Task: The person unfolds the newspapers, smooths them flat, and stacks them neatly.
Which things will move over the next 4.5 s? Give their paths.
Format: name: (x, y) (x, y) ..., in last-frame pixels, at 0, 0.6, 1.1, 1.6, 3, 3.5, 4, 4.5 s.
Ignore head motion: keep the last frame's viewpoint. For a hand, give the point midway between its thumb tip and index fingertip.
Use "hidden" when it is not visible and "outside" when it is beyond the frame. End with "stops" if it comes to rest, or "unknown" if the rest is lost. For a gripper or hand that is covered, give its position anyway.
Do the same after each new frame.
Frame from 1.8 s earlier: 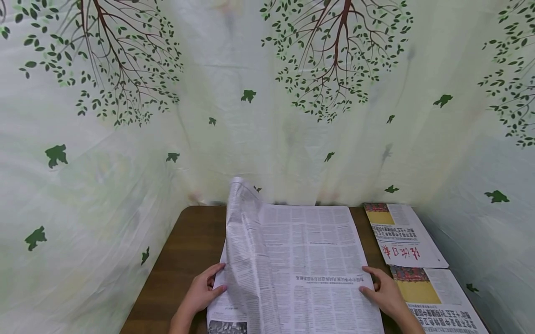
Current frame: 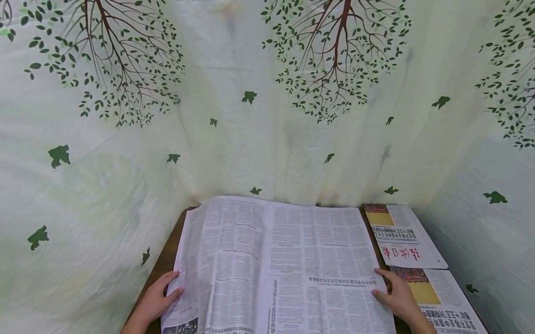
left hand: (174, 281) (162, 282) (157, 278) (156, 274) (170, 279) (174, 282) (203, 275) (232, 276)
right hand: (366, 280) (368, 278) (368, 278) (367, 277) (365, 282) (364, 283) (366, 273) (375, 265)

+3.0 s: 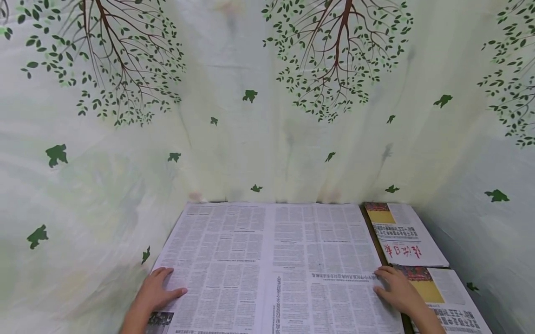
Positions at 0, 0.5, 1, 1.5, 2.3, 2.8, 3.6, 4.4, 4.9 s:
newspaper with red masthead and yellow photo: (404, 233) (404, 233) (404, 233) (404, 233) (404, 233) (405, 234) (396, 232) (370, 233) (353, 235)
left hand: (171, 278) (175, 280) (204, 274) (233, 275) (240, 276) stops
right hand: (366, 281) (365, 281) (367, 272) (376, 264) (380, 260) (380, 260) (376, 253) (355, 255) (338, 257)

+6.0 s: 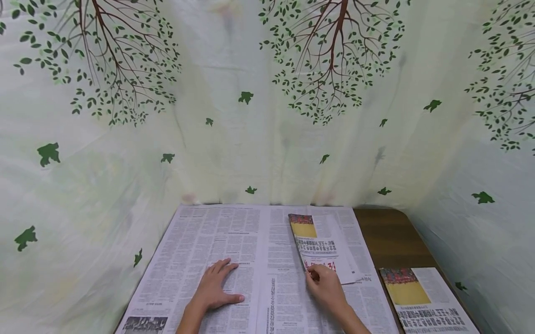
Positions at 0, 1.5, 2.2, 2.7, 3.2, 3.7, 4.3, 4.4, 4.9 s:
newspaper with red masthead and yellow photo: (321, 249) (317, 250) (318, 251) (317, 251) (313, 251) (307, 252) stops
left hand: (233, 279) (233, 279) (233, 280) (234, 279) (234, 279) (234, 279) (248, 276) (254, 275) (275, 272)
right hand: (299, 272) (312, 274) (334, 272) (340, 270) (334, 275) (329, 275) stops

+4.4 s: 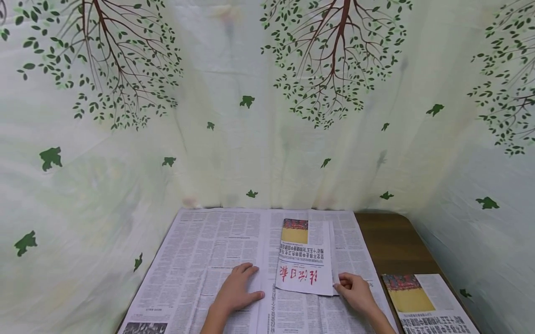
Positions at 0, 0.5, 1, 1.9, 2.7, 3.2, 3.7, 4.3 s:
left hand: (254, 280) (276, 277) (286, 280) (320, 284) (323, 285) (322, 285) (321, 285) (313, 277)

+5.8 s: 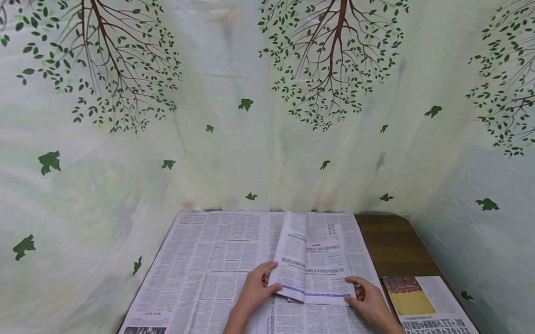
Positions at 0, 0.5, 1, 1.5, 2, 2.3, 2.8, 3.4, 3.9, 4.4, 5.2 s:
newspaper with red masthead and yellow photo: (309, 261) (305, 260) (302, 261) (300, 262) (301, 263) (301, 263) (301, 263) (301, 265) (303, 268) (302, 270) (299, 276)
left hand: (272, 274) (261, 274) (253, 275) (245, 275) stops
right hand: (337, 288) (341, 290) (345, 290) (347, 291) (347, 290) (347, 291) (348, 291) (348, 291) (351, 290) (353, 285) (347, 283)

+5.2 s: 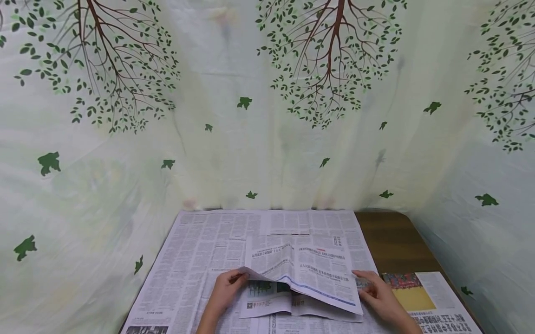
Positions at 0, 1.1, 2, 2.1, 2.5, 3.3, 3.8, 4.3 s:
left hand: (242, 274) (236, 276) (238, 273) (238, 271) (244, 263) (239, 265) (236, 261) (235, 253)

